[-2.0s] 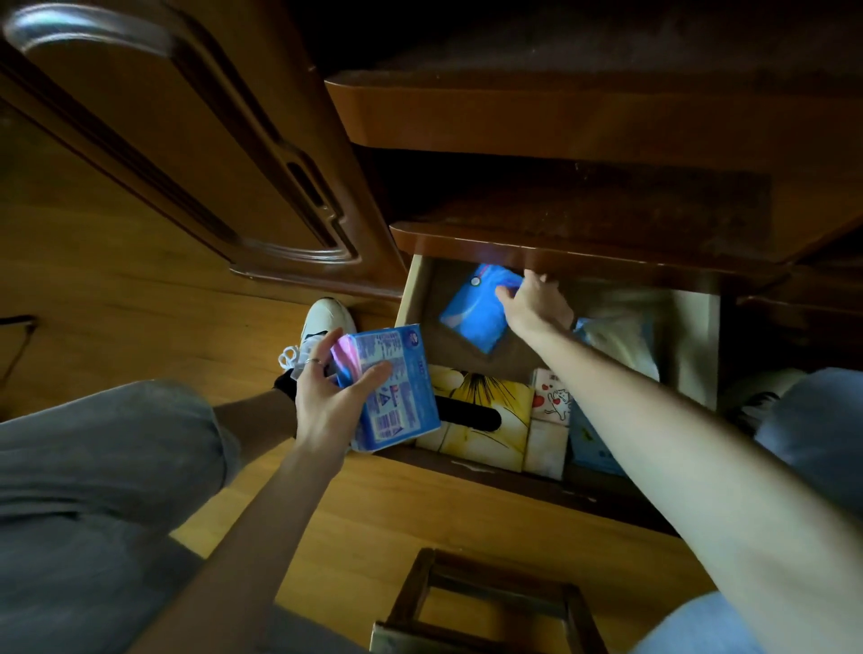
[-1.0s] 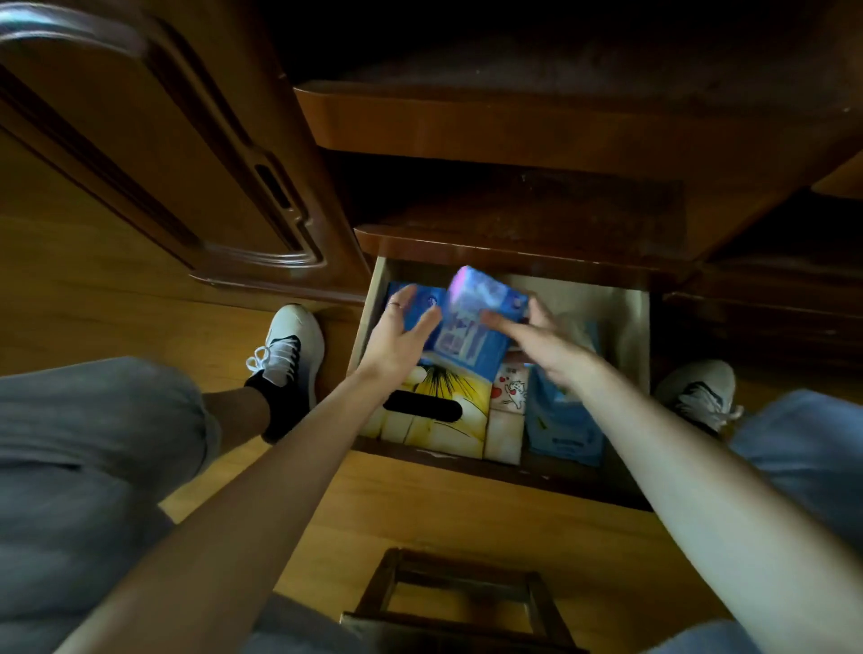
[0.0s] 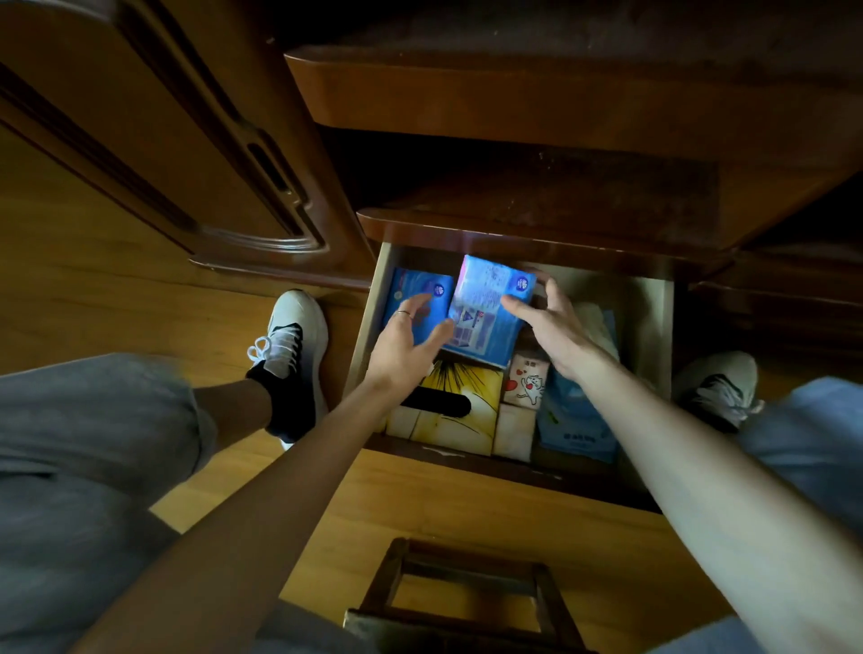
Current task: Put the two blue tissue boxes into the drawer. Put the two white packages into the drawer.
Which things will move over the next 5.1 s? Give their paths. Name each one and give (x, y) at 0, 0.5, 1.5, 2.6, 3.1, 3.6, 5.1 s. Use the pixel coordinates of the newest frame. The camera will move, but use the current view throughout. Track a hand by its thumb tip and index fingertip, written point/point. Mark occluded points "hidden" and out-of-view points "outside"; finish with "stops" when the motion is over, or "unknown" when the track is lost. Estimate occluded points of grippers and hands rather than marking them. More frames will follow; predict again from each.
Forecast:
blue tissue pack: (487, 310) (453, 342) (479, 326) stops
left hand: (449, 319)/(429, 295) (441, 313)/(436, 310) (416, 348)/(422, 324) (463, 357)/(463, 323) (453, 360)/(456, 327) (445, 312)/(455, 273) outside
right hand: (503, 295)/(524, 281) (469, 381)/(445, 323) (475, 323)/(507, 292) (522, 369)/(531, 360) (502, 376)/(531, 347) (524, 344)/(533, 303) outside

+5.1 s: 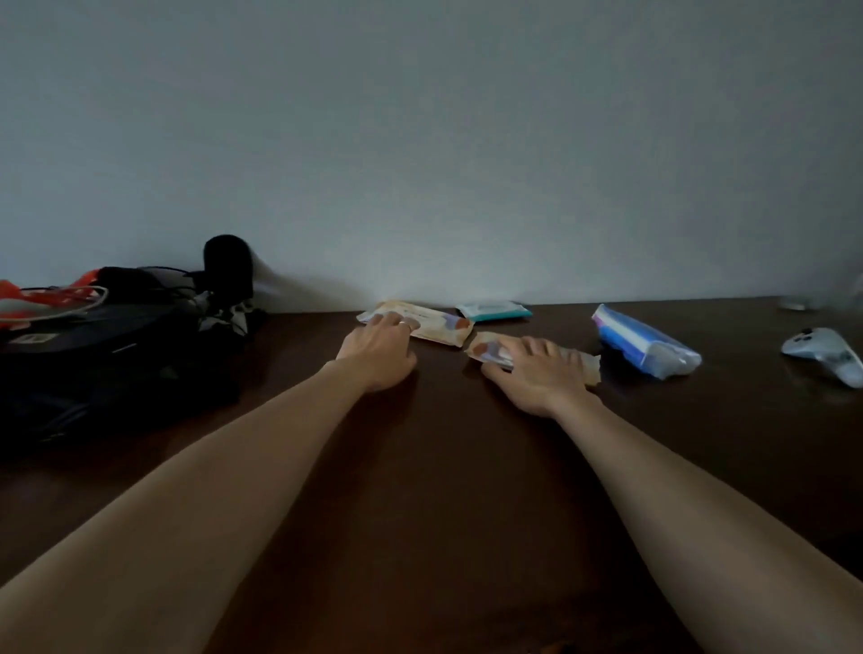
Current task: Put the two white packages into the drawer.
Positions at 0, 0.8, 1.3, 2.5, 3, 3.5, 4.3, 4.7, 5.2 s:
white wipes package with orange pattern: (421, 322) (390, 334) (417, 365) outside outside outside outside outside outside
white wipes package with orange pattern: (533, 356) (541, 353) (533, 374) hidden outside outside outside outside outside
left hand: (409, 352)/(413, 322) (390, 343)/(374, 354) (457, 384)/(400, 351) outside outside outside outside outside outside
right hand: (486, 362)/(506, 343) (492, 350)/(516, 337) (480, 380)/(502, 363) outside outside outside outside outside outside

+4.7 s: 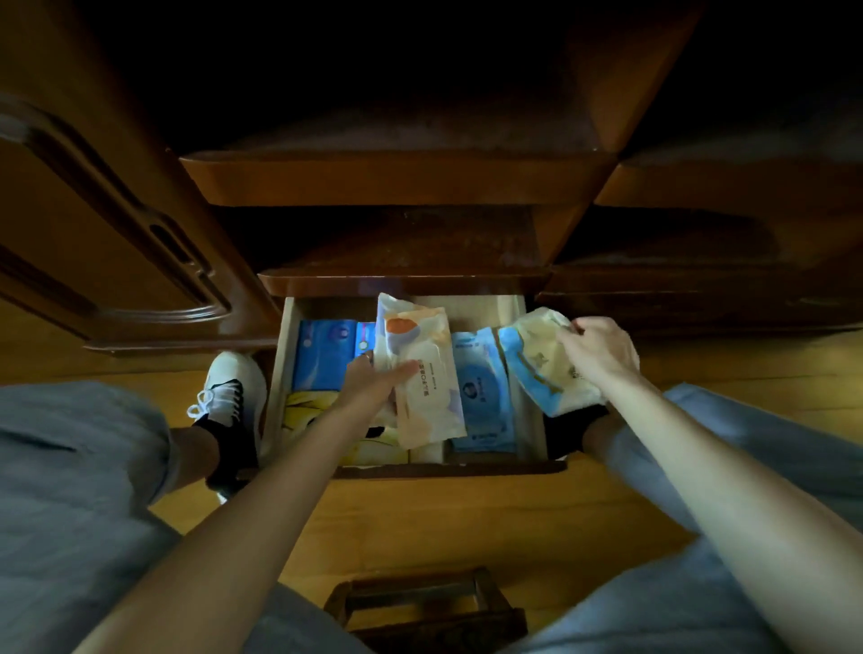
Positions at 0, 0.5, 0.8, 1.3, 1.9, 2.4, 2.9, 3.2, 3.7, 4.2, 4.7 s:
white wipes package with orange pattern: (387, 307) (447, 319) (459, 314) (475, 367) (486, 382) hidden hidden hidden hidden hidden hidden
white wipes package with orange pattern: (423, 375) (491, 378) (493, 372) (568, 371) (540, 363) (472, 372) (466, 388) stops
crumpled yellow and blue wipes pack: (553, 361) (562, 416) (554, 433) (587, 452) (564, 443) (484, 439) (455, 406) (433, 393) (452, 337) (458, 321) (464, 312)
left hand: (413, 364)/(401, 360) (474, 371)/(465, 367) (482, 364)/(473, 365) (452, 355)/(455, 360) (473, 360)/(467, 343) (387, 378)/(398, 369) (436, 381)/(434, 377) (409, 359)/(415, 368) (356, 362)/(356, 356) (384, 389)/(374, 356) (380, 388)/(372, 358)
right hand: (562, 330)/(569, 351) (560, 356)/(535, 391) (515, 364)/(527, 367) (565, 383)/(572, 389) (541, 378)/(549, 382) (490, 395)/(509, 369) (447, 349)/(451, 353) (427, 379)/(430, 377) (456, 343)/(471, 341) (465, 316)/(457, 331) (445, 318)/(437, 328)

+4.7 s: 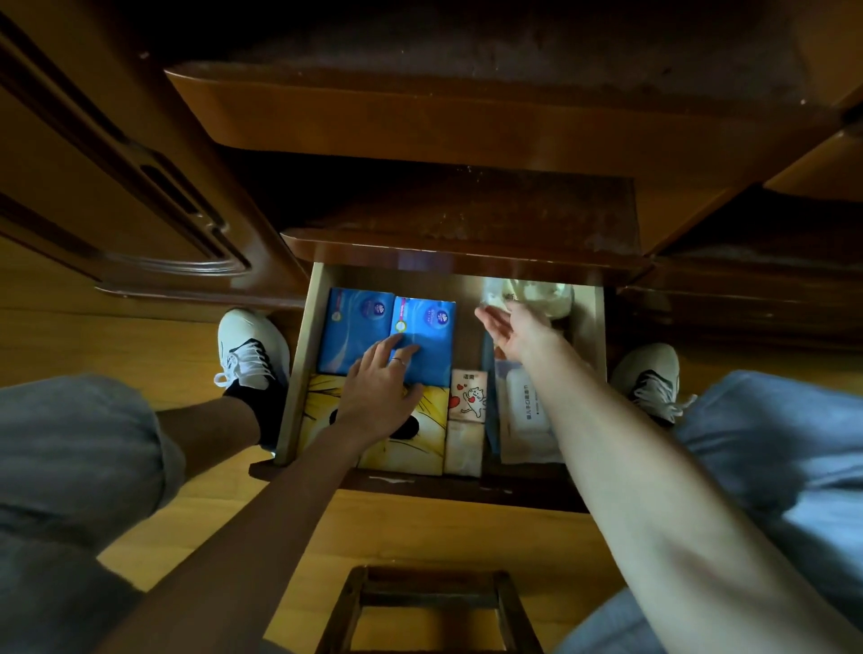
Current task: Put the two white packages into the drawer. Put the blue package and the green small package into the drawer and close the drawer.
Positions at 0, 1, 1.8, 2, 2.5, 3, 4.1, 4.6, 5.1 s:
crumpled yellow and blue wipes pack: (529, 298) (530, 295) (530, 300) (531, 309) (672, 550) stops
left hand: (420, 383)/(414, 344) (427, 381)/(420, 344) (429, 379)/(421, 343) (428, 381)/(422, 344) (428, 380)/(434, 337) unknown
right hand: (503, 303)/(493, 313) (502, 356)/(530, 343) (517, 333)/(521, 325) (507, 340)/(517, 346) (532, 378)/(533, 350) unknown

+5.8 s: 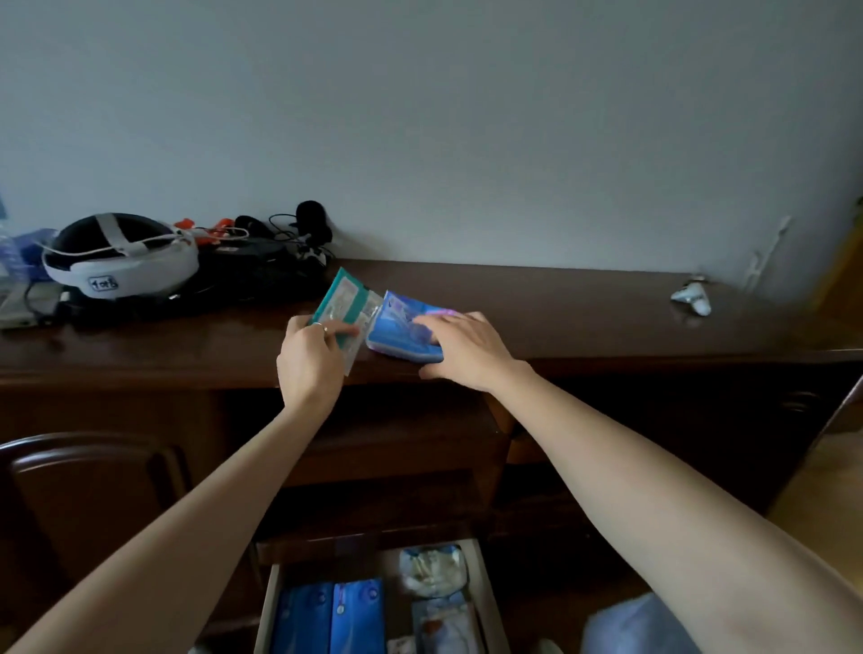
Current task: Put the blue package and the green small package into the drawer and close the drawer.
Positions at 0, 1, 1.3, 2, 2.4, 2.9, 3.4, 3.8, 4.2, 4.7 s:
small green packet: (345, 316) (403, 505) (432, 586) outside outside outside (451, 639) stops
soft blue plastic package: (410, 329) (390, 566) (341, 594) (344, 607) (348, 605) (353, 607) (395, 581) (400, 580) (394, 608) (433, 560)
left hand: (324, 331)/(349, 326) (378, 550)/(378, 556) (339, 579)/(329, 584) (341, 600)/(326, 600) (342, 599)/(327, 598) (343, 598)/(331, 600) (388, 601)/(373, 605) (384, 595)/(370, 596) (376, 609)/(354, 600) (356, 638)/(348, 609)
right hand: (415, 372)/(417, 316) (419, 504)/(407, 532) (452, 569)/(447, 573) (437, 636)/(440, 601) outside/(430, 607) outside/(435, 596) (405, 580)/(408, 577) (412, 581)/(422, 568) (407, 628)/(406, 621) (440, 571)/(444, 575)

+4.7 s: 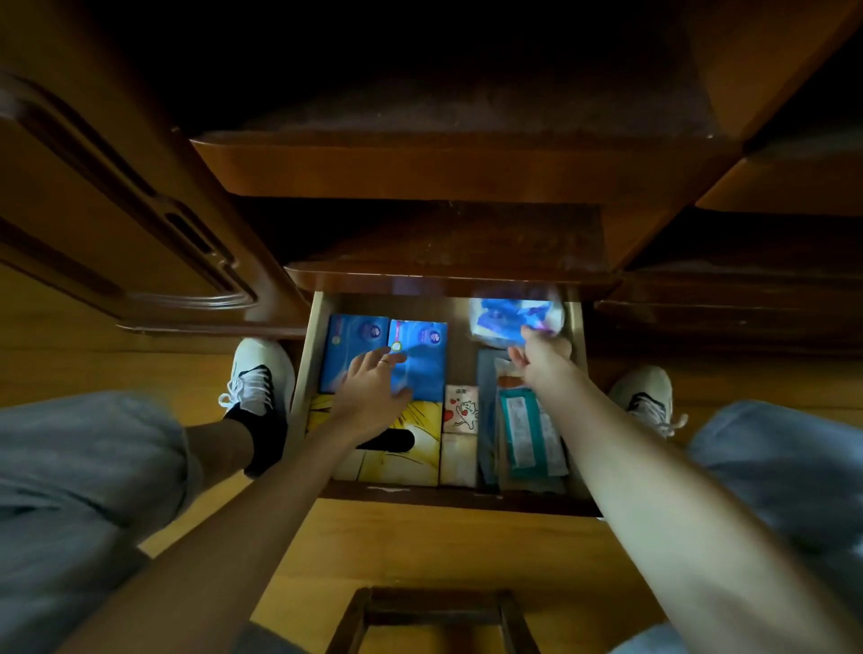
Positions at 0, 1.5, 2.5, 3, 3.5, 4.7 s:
wooden drawer: (442, 401) (442, 401) (440, 399) (443, 348) (445, 316) (445, 301)
left hand: (409, 384)/(403, 352) (399, 410)/(397, 387) (365, 505)/(372, 481) (374, 434)/(377, 417) (381, 378)/(377, 318) (355, 296)/(326, 299)
right hand: (521, 331)/(526, 334) (513, 372)/(489, 329) (515, 528)/(500, 483) (518, 453)/(516, 425) (511, 374)/(520, 322) (542, 309)/(569, 312)

